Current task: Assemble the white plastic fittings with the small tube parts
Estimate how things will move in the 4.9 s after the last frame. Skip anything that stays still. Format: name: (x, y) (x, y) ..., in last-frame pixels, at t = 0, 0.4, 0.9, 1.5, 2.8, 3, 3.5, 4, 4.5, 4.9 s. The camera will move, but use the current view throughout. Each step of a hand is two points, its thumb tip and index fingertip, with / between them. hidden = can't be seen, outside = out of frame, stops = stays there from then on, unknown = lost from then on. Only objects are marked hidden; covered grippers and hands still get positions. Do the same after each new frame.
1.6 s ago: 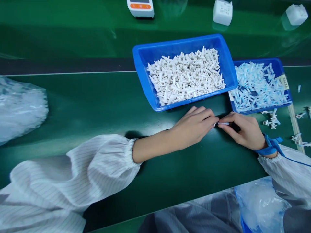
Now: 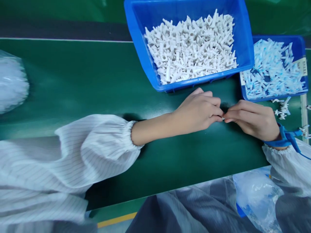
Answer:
white plastic fitting: (223, 118) (222, 119) (222, 119) (223, 120) (250, 120) (250, 120) (250, 120) hidden hidden hidden
white plastic fitting: hidden hidden hidden hidden (224, 107) (216, 112) (217, 118) (221, 111) stops
left hand: (221, 115)/(220, 120) (220, 114)/(217, 121) (218, 112)/(213, 120) (212, 82)/(209, 85) (218, 110)/(216, 114) (212, 114)/(213, 118) (218, 117)/(218, 115) (222, 114)/(222, 117) (219, 108)/(218, 112) (220, 109)/(217, 110)
right hand: (226, 119)/(219, 125) (226, 119)/(219, 126) (226, 118)/(217, 124) (225, 118)/(220, 120) (202, 141)/(196, 143) (201, 139)/(196, 142) (203, 140)/(196, 145) (231, 120)/(216, 117) (224, 112)/(218, 111) (226, 108)/(218, 112)

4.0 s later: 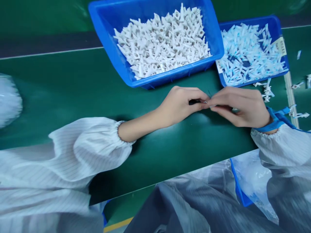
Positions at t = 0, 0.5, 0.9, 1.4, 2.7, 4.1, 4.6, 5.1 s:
white plastic fitting: (206, 102) (207, 101) (207, 101) (211, 100) (212, 98) hidden (215, 95) (266, 86)
small light blue tube: hidden (214, 98) hidden hidden hidden hidden (220, 93) (257, 86)
left hand: (206, 104)/(208, 107) (204, 100)/(205, 103) (205, 100)/(204, 102) (208, 100)/(206, 102) (207, 99)/(209, 102) (198, 94)/(205, 97) (206, 99)/(208, 97) (206, 99)/(205, 100)
right hand: (211, 109)/(198, 108) (206, 102)/(203, 102) (208, 98)/(203, 104) (211, 97)/(205, 106) (213, 96)/(208, 103) (206, 96)/(207, 105) (223, 92)/(221, 94) (263, 92)/(261, 85)

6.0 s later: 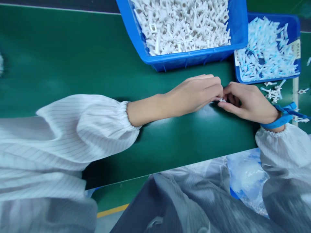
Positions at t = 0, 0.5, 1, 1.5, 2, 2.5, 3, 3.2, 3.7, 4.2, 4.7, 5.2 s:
white plastic fitting: (222, 100) (228, 99) (225, 105) (222, 107) (221, 106) (250, 116) (270, 93) hidden hidden hidden hidden hidden
small light blue tube: (231, 94) (220, 96) (220, 101) (218, 103) (218, 103) (241, 111) (263, 89) hidden hidden hidden hidden hidden
small light blue tube: hidden hidden hidden hidden hidden hidden hidden hidden (262, 59) (245, 78) (224, 100) (221, 97)
left hand: (222, 97)/(215, 101) (223, 98)/(221, 97) (220, 98)/(218, 102) (215, 98)/(218, 105) (220, 99)/(217, 104) (219, 107)/(219, 108) (188, 35)/(192, 28) (184, 50)/(185, 50) (179, 42)/(193, 32) (211, 95)/(218, 97) (205, 95)/(206, 96) (211, 89)/(215, 94)
right hand: (215, 106)/(216, 102) (218, 105)/(218, 107) (217, 113)/(217, 110) (213, 116)/(215, 114) (213, 118)/(216, 114) (247, 123)/(239, 118) (283, 90)/(281, 82) (259, 71)/(259, 64) (252, 61)/(258, 60) (216, 99)/(217, 98) (221, 100)/(213, 106) (225, 92)/(209, 93)

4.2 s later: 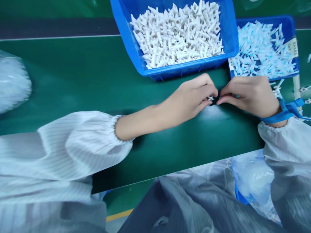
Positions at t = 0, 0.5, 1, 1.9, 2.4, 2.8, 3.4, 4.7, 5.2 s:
white plastic fitting: (210, 98) (207, 99) (211, 96) (208, 99) (211, 102) (211, 103) (213, 102) (216, 103) hidden
small light blue tube: (242, 79) (222, 103) (219, 100) (214, 94) (221, 92) (226, 92) (220, 99) stops
left hand: (209, 99)/(216, 100) (204, 98)/(205, 100) (208, 93)/(214, 98) (209, 101)/(207, 100) (211, 103)/(211, 103) (212, 105)/(210, 104) (214, 104)/(210, 103) (215, 103)/(209, 107) (217, 103)/(209, 106)
right hand: (214, 103)/(216, 101) (219, 104)/(212, 109) (223, 94)/(208, 96) (216, 95)/(206, 96) (219, 89)/(213, 94) (211, 102)/(223, 94) (210, 108)/(212, 105) (208, 104)/(212, 107) (208, 105)/(213, 108)

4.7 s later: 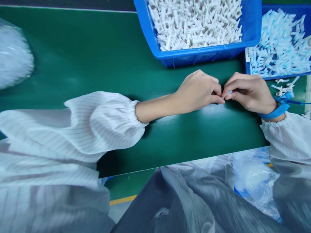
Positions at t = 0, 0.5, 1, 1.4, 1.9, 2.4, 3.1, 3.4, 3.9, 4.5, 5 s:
white plastic fitting: (223, 98) hidden hidden hidden hidden hidden hidden outside hidden hidden outside
small light blue tube: (229, 93) (230, 92) (230, 92) (230, 93) (230, 93) (227, 92) outside hidden hidden hidden hidden
white plastic fitting: hidden hidden hidden hidden hidden hidden hidden hidden hidden (233, 55) (228, 101)
small light blue tube: hidden hidden hidden hidden hidden hidden hidden hidden hidden (281, 59) (236, 100)
left hand: (223, 98)/(216, 102) (225, 97)/(216, 101) (225, 96)/(217, 100) (224, 96)/(216, 101) (222, 99)/(215, 101) (221, 97)/(216, 96) (208, 41)/(207, 44) (199, 38)/(201, 48) (204, 25)/(203, 36) (235, 57)/(219, 50) (228, 98)/(223, 101)
right hand: (218, 97)/(220, 102) (218, 98)/(221, 102) (218, 98)/(221, 103) (218, 98)/(222, 104) (224, 91)/(220, 105) (222, 90)/(218, 98) outside outside (252, 72)/(258, 70) (265, 63)/(274, 64) (231, 102)/(224, 104)

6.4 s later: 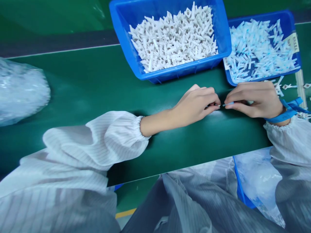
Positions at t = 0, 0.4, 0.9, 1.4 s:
right hand: (225, 106)/(220, 109) (222, 105)/(216, 108) (222, 102)/(216, 109) (223, 101)/(213, 107)

